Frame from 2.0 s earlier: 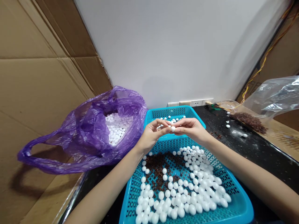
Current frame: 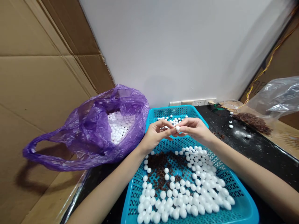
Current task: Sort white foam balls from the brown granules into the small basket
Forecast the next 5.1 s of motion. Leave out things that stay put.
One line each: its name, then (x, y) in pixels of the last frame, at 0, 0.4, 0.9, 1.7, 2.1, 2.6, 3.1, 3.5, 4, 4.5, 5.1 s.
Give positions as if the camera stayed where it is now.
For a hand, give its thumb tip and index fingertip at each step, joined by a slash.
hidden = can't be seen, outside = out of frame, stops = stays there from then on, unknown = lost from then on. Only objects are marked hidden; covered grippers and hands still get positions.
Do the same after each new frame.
left hand: (176, 131)/(173, 130) (176, 130)/(172, 130) (170, 122)/(169, 122) (173, 170)/(173, 170) (170, 173)/(173, 172) (172, 174)/(175, 173) (176, 167)/(178, 168) (177, 172)/(179, 172) (181, 176)/(181, 177) (179, 175)/(181, 175) (176, 180)/(182, 181)
right hand: (179, 131)/(179, 128) (179, 129)/(179, 128) (178, 126)/(178, 123) (176, 156)/(179, 157) (186, 175)/(185, 172) (190, 179)/(188, 174) (184, 173)/(189, 171) (187, 176)/(190, 172) (187, 177)/(187, 171) (187, 176)/(184, 171) (185, 171)/(186, 171)

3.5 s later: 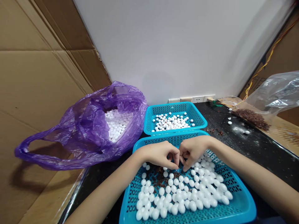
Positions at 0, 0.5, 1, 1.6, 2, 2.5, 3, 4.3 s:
left hand: (175, 169)/(177, 169) (179, 173)/(179, 174) (177, 172)/(180, 172) (174, 177)/(180, 177) (175, 178)/(177, 177) (176, 177)/(176, 176) (176, 177)/(170, 179) (174, 176)/(170, 179)
right hand: (185, 173)/(188, 169) (185, 174)/(186, 168) (186, 172)/(182, 168) (183, 168)/(184, 168) (181, 167)/(182, 167) (179, 178)/(189, 169) (184, 167)/(187, 166) (184, 173)/(180, 169)

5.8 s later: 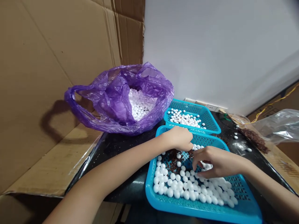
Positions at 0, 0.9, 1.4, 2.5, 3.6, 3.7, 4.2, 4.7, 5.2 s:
white foam ball: (197, 175) (205, 162) (193, 162) (191, 163) (191, 163) (191, 163) (200, 149) (204, 145) (204, 144)
left hand: (191, 144)/(184, 146) (188, 144)/(185, 146) (188, 145)/(186, 145) (188, 145)/(186, 146) (188, 146)/(187, 146) (188, 145)/(187, 146) (188, 157)/(185, 157) (184, 165)/(183, 162) (186, 163)/(184, 160)
right hand: (200, 175)/(194, 172) (204, 164)/(205, 160) (195, 163)/(191, 164) (195, 164)/(189, 166) (196, 163)/(189, 166) (196, 164)/(189, 165) (201, 149)/(198, 149) (205, 145)/(202, 145) (205, 144)/(201, 144)

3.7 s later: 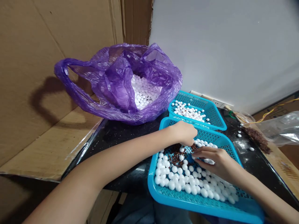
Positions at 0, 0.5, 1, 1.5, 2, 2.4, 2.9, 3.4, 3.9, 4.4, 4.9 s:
white foam ball: (193, 157) (205, 144) (210, 140) (211, 140) (211, 140) (213, 138) stops
left hand: (191, 139)/(189, 139) (191, 151)/(187, 151) (186, 159)/(185, 156) (188, 157)/(186, 154) (187, 153)/(188, 155) (192, 152)/(192, 157) (191, 155)/(194, 160) (191, 155)/(196, 162) (187, 156)/(193, 159) (190, 153)/(191, 157) (191, 154)/(195, 158)
right hand: (198, 158)/(191, 159) (206, 145)/(203, 143) (212, 141)/(208, 140) (212, 140)/(207, 139) (213, 139)/(209, 139) (214, 138)/(210, 138) (216, 137)/(211, 138) stops

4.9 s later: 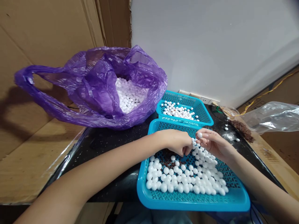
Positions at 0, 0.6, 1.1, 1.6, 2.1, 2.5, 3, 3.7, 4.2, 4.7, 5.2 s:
white foam ball: (199, 135) (199, 135) (189, 150) (191, 156) (188, 157) (188, 157) (188, 158) (187, 159) stops
left hand: (181, 153)/(185, 157) (181, 156)/(182, 160) (180, 153)/(177, 157) (181, 144)/(184, 145) stops
right hand: (201, 135)/(199, 136) (200, 136)/(198, 136) (191, 152)/(188, 150) (192, 156)/(189, 155) (190, 157)/(189, 156) (190, 158)/(189, 156) (191, 161)/(187, 159) (191, 162)/(186, 160) stops

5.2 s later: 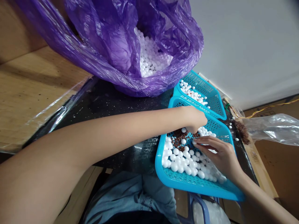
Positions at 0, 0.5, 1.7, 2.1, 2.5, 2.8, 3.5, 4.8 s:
white foam ball: (194, 142) (194, 143) (195, 142) (199, 137) (204, 134) (211, 131) (226, 122) hidden
left hand: (190, 129)/(194, 131) (191, 129)/(195, 130) (191, 129)/(190, 130) (190, 126)/(186, 129) (190, 125)/(186, 128) (193, 123)/(191, 127) (228, 124)/(225, 119) (217, 122)/(211, 121)
right hand: (199, 145)/(194, 144) (199, 145)/(193, 144) (197, 144)/(193, 144) (201, 140)/(196, 135) (210, 135)/(202, 131) (214, 131)/(208, 131) (231, 124)/(220, 122) (231, 105)/(229, 107)

